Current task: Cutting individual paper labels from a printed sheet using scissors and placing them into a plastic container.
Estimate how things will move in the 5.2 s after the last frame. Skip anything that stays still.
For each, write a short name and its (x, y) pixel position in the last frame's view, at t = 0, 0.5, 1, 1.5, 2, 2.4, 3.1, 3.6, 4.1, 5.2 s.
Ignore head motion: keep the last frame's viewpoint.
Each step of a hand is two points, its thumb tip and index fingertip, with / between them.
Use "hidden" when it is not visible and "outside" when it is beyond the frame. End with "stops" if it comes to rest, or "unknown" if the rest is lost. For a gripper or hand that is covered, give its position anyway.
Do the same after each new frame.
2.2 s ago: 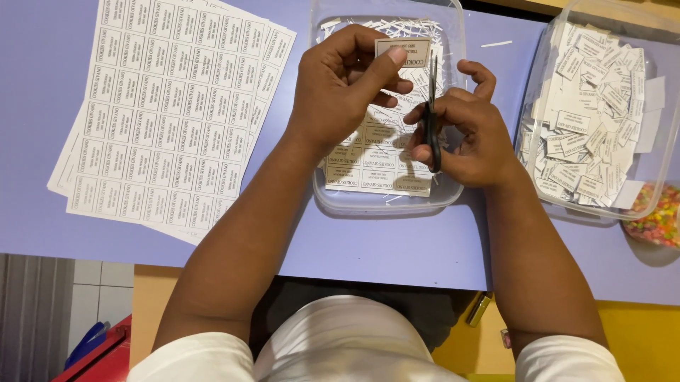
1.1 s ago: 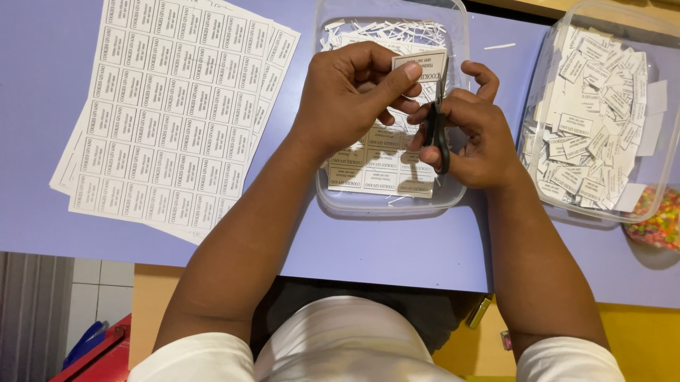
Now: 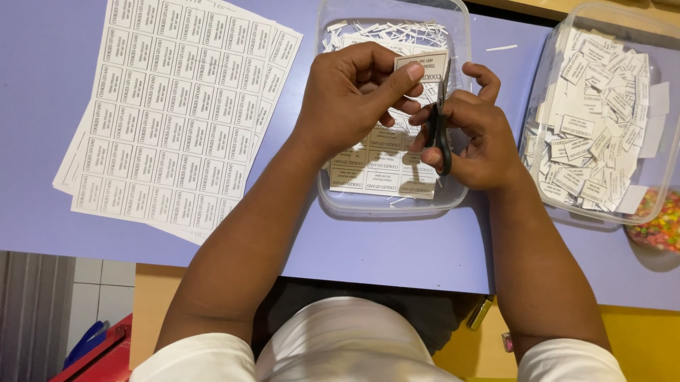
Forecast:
small printed paper label: (422, 68) (422, 68) (421, 66) (419, 65) (421, 71) (414, 64) (402, 54) (412, 61) (417, 68) (416, 73)
left hand: (419, 73)/(403, 84) (419, 73)/(405, 86) (419, 71)/(402, 86) (419, 71)/(408, 81) (420, 75)/(407, 81) (418, 72)/(403, 72) (405, 62)/(392, 63) (418, 73)/(408, 65) (421, 76)/(410, 72) (418, 73)/(403, 87)

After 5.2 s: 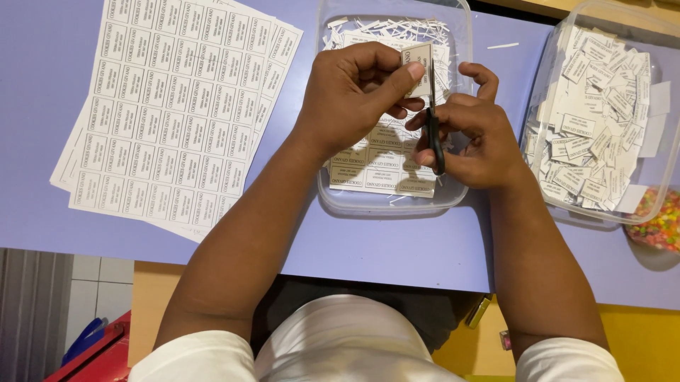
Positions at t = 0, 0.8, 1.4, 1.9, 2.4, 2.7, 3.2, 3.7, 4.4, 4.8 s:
small printed paper label: (418, 70) (421, 80) (421, 79) (422, 73) (400, 64) (401, 70) (408, 77) (404, 76) (404, 79) (406, 82)
left hand: (420, 70)/(404, 85) (423, 79)/(401, 96) (424, 83)/(405, 96) (426, 83)/(405, 83) (419, 67)/(410, 68) (420, 73)/(414, 71) (425, 77)/(418, 88) (422, 76)/(417, 86) (421, 78)/(415, 91) (424, 80)/(417, 95)

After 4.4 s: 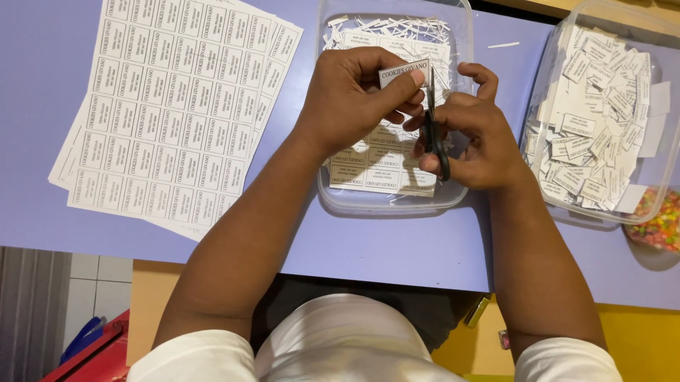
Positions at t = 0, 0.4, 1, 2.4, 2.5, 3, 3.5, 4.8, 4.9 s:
small printed paper label: (405, 77) (407, 80) (406, 77) (414, 60) (415, 59) (419, 63) (422, 67) (422, 72) (422, 73)
left hand: (422, 76)/(416, 89) (425, 78)/(418, 94) (423, 76)/(417, 92) (418, 71)/(407, 55) (419, 71)/(405, 55) (421, 74)/(407, 66) (423, 78)/(415, 70) (427, 87)/(413, 79) (427, 88)/(413, 79)
right hand: (417, 165)/(411, 139) (417, 164)/(410, 139) (415, 161)/(412, 135) (415, 153)/(415, 132) (414, 155)/(417, 140) (418, 159)/(418, 141) (422, 161)/(414, 133) (418, 156)/(421, 148) (418, 156)/(420, 144)

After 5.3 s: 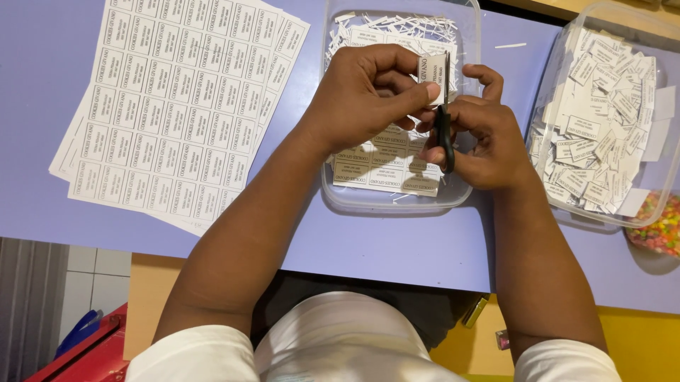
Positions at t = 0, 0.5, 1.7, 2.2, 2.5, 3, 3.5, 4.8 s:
small printed paper label: (432, 79) (429, 78) (425, 67) (427, 73) (428, 73) (426, 71) (423, 66) (433, 64)
left hand: (436, 92)/(423, 84) (433, 79)/(422, 87) (433, 80)/(420, 63) (434, 85)/(423, 71) (434, 85)/(423, 71) (434, 84)/(422, 68) (426, 67)/(424, 65) (432, 80)/(420, 60)
right hand: (422, 156)/(424, 130) (420, 153)/(424, 129) (428, 158)/(424, 135) (428, 160)/(420, 130) (427, 157)/(422, 131) (425, 156)/(433, 149) (425, 152)/(434, 142) (423, 156)/(424, 137)

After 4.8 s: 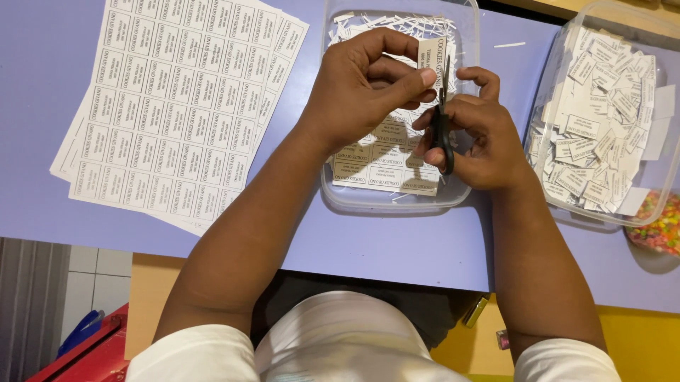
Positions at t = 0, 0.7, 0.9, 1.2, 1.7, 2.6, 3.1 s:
black-handled scissors: (442, 116) (455, 116) (444, 120) (435, 121) (540, 76) (519, 77) (464, 90)
small printed paper label: (431, 64) (440, 45) (469, 69) hidden hidden hidden hidden
small printed paper label: hidden hidden hidden hidden hidden (443, 67) (427, 41)
left hand: (431, 79)/(419, 60) (437, 55)/(431, 44) (464, 76)/(467, 67) (596, 187)/(595, 185) (627, 187)/(593, 183) (431, 75)/(429, 68) (420, 57)/(423, 36)
right hand: (422, 156)/(423, 137) (437, 158)/(425, 124) (428, 154)/(422, 134) (420, 147)/(423, 134) (529, 101)/(498, 65) (480, 102)/(485, 76) (433, 122)/(432, 91)

